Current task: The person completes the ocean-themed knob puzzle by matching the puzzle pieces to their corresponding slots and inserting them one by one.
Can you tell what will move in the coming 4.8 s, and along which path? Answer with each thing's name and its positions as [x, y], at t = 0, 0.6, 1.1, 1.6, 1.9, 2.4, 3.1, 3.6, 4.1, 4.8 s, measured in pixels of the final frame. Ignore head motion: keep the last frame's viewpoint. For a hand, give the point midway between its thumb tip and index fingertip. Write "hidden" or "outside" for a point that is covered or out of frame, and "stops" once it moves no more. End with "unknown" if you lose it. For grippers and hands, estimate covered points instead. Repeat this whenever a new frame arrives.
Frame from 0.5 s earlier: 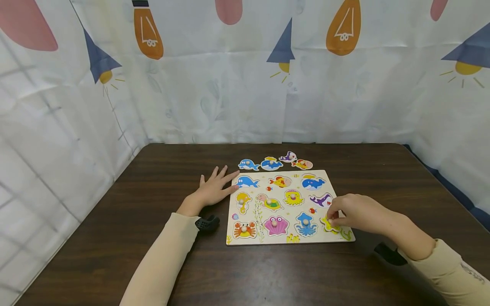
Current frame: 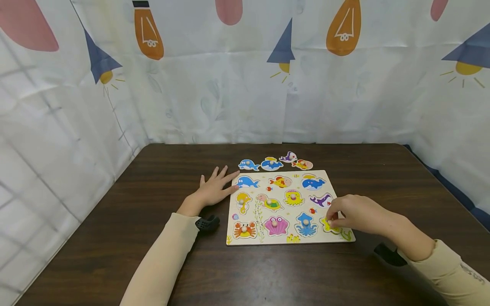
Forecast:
right hand: [322, 229] [322, 230] [322, 222] [323, 195] [316, 175] [303, 158] [296, 164] stops

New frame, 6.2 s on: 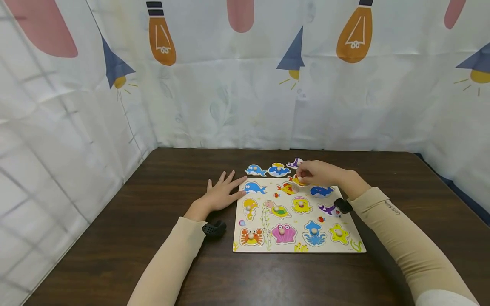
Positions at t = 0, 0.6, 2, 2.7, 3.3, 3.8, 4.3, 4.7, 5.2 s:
orange and yellow fish puzzle piece: [299, 180] [289, 187] stops
right hand: [294, 183] [284, 188] [280, 191] [279, 190] [288, 166] [295, 162] stops

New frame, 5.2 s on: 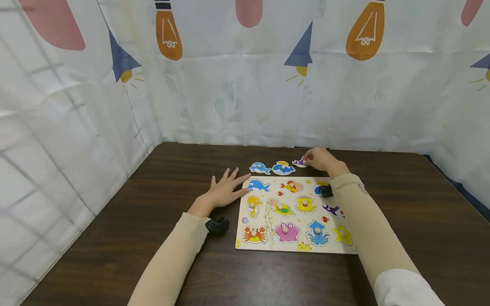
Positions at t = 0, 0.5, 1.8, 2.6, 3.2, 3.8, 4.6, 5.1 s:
purple shark puzzle piece: [302, 162] [305, 160] [315, 183] [331, 204] [335, 210] stops
right hand: [298, 163] [302, 163] [312, 189] [329, 210] [332, 216] stops

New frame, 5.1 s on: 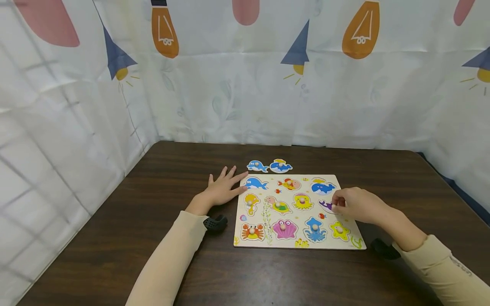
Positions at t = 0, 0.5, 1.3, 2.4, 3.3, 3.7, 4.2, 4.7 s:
right hand: [327, 212] [327, 212] [329, 212] [326, 181] [290, 159] [281, 161] [275, 165] [273, 166]

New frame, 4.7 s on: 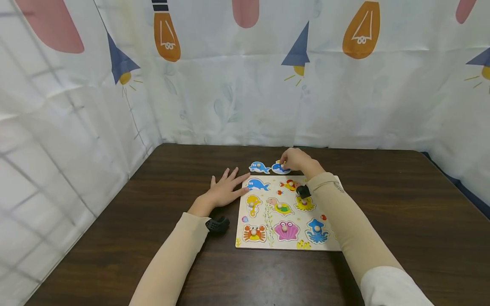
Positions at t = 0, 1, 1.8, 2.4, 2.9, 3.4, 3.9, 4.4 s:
blue whale puzzle piece with yellow spout: [282, 167] [289, 163] [299, 170] [315, 178] [322, 187] stops
right hand: [275, 167] [282, 162] [294, 170] [310, 179] [318, 186] stops

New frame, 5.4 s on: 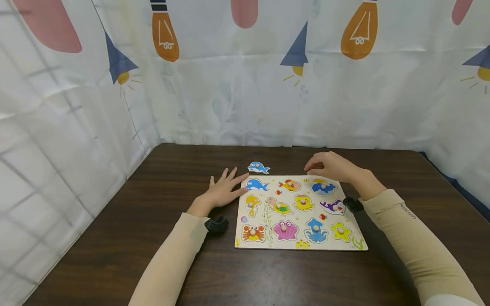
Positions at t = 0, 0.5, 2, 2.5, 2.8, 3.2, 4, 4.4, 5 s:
right hand: [302, 173] [289, 161] [252, 165] [248, 167] [248, 167] [249, 166] [254, 163] [257, 168] unknown

